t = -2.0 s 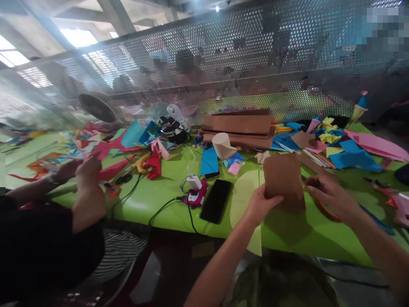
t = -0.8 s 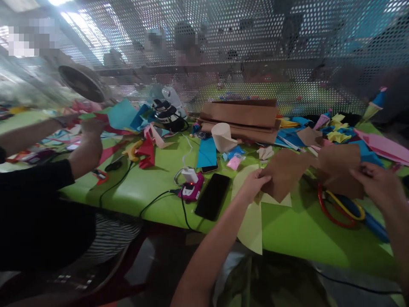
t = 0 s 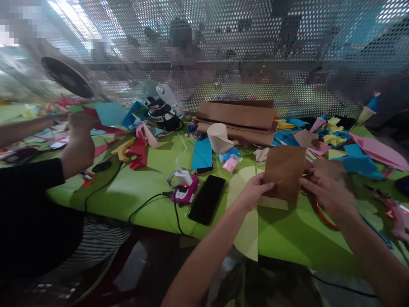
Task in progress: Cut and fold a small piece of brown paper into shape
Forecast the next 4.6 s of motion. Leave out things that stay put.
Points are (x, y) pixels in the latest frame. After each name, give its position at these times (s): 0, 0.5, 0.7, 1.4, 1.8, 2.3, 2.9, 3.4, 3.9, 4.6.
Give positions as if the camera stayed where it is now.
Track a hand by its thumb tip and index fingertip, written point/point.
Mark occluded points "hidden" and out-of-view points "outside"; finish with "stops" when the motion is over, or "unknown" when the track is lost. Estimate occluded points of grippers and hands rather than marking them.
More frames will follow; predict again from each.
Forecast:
small brown paper piece: (284, 173) (287, 183) (287, 194) (286, 193) (285, 192) (284, 190) (287, 198) (290, 195) (288, 184) (282, 177)
left hand: (280, 184)/(276, 178) (279, 181)/(275, 181) (277, 181)/(276, 178) (279, 185)/(274, 177) (278, 183)/(273, 167) (280, 184)/(274, 187) (283, 192)/(279, 194) (287, 191)/(280, 194) (289, 187)/(281, 187) (279, 178)/(271, 184)
right hand: (299, 179)/(297, 173) (294, 184)/(294, 178) (299, 184)/(297, 180) (300, 186)/(294, 184) (293, 185)/(293, 187) (291, 187)/(293, 187) (287, 188)/(286, 185) (290, 183)/(296, 189) (292, 182)/(297, 185) (286, 190)/(288, 189)

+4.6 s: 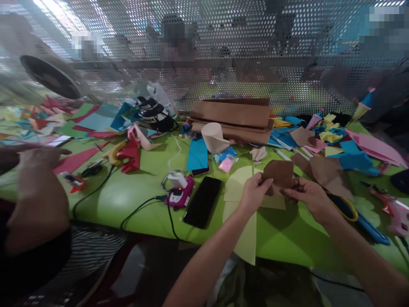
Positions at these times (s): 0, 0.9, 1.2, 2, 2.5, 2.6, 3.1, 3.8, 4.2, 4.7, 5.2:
small brown paper piece: (279, 177) (277, 173) (281, 179) (284, 183) (281, 176) (277, 173) (277, 174) (271, 169) (269, 167) stops
red and yellow handled scissors: (341, 206) (341, 206) (341, 206) (341, 206) (341, 206) (341, 206) (341, 206) (322, 200) (337, 206) (319, 203) (307, 199)
left hand: (276, 178)/(268, 184) (277, 179)/(274, 179) (279, 184)/(275, 184) (280, 184)/(278, 187) (284, 186)/(276, 188) (282, 184)/(275, 186) (280, 183)/(272, 187) (271, 175)/(264, 184) stops
right hand: (283, 190)/(285, 188) (334, 204)/(325, 195) (326, 199)/(319, 190) (290, 176)/(298, 180) (296, 172)/(294, 173) (288, 178)/(288, 181) (308, 175)/(309, 181) (336, 209)/(327, 196) (326, 211)/(322, 195) (316, 212)/(303, 194) (304, 207)/(296, 193)

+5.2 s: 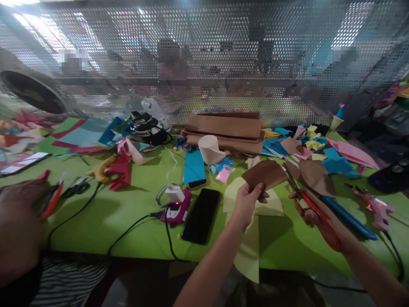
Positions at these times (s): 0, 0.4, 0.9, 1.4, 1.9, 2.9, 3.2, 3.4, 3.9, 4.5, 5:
small brown paper piece: (265, 175) (265, 175) (266, 176) (266, 176) (268, 177) (272, 180) (272, 181) (273, 182) (276, 184) (278, 188) (280, 191)
red and yellow handled scissors: (304, 200) (305, 200) (307, 201) (309, 201) (313, 203) (312, 203) (313, 202) (316, 202) (318, 203) (320, 205) (326, 207)
left hand: (266, 182)/(263, 190) (267, 182)/(263, 190) (267, 183)/(264, 191) (268, 183)/(265, 192) (269, 184)/(264, 194) (271, 187)/(264, 197) (272, 187)/(265, 199) (272, 188)/(263, 199) (274, 190)/(266, 199) (275, 192)/(267, 205) (277, 195)/(267, 208)
right hand: (301, 210)/(292, 198) (302, 211)/(292, 200) (301, 211)/(296, 201) (302, 211)/(295, 200) (303, 210)/(298, 202) (308, 215)/(300, 200) (308, 214)/(303, 203) (311, 215)/(305, 203) (313, 215)/(305, 202) (317, 220)/(307, 202) (323, 221)/(314, 203)

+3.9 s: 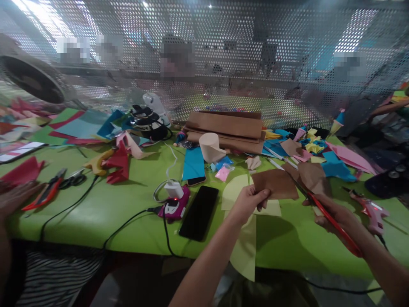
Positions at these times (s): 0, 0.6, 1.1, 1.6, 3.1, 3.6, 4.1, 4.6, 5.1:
small brown paper piece: (275, 184) (277, 188) (279, 191) (281, 195) (285, 207) (285, 207) (285, 208) (280, 198) (285, 181)
red and yellow handled scissors: (318, 204) (320, 205) (326, 208) (326, 209) hidden (331, 213) (334, 217) (330, 199) (310, 192)
left hand: (274, 190)/(265, 199) (274, 192)/(266, 204) (276, 195)/(266, 208) (279, 199)/(266, 211) (280, 211)/(268, 217) (279, 211)/(269, 216) (279, 212)/(270, 217) (277, 201)/(268, 209) (262, 181)/(270, 179)
right hand: (310, 216)/(303, 204) (315, 221)/(304, 203) (320, 222)/(311, 205) (320, 223)/(311, 206) unknown

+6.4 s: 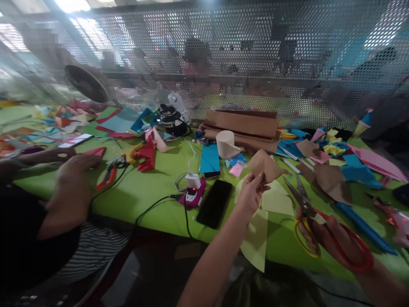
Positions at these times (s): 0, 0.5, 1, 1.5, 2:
small brown paper piece: (265, 167) (266, 167) (272, 170) (271, 171) hidden
left hand: (265, 172)/(258, 175) (267, 173)/(259, 176) (274, 178)/(268, 177) (274, 177)/(267, 178) unknown

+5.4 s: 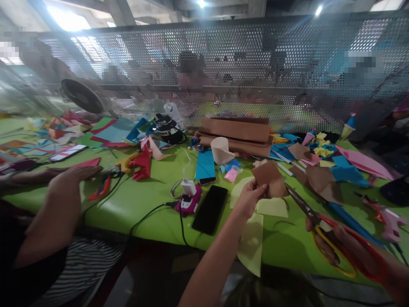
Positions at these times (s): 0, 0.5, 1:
small brown paper piece: (270, 180) (277, 186) (277, 185)
left hand: (271, 185)/(267, 181) (278, 192)/(275, 188) (279, 193)/(276, 189)

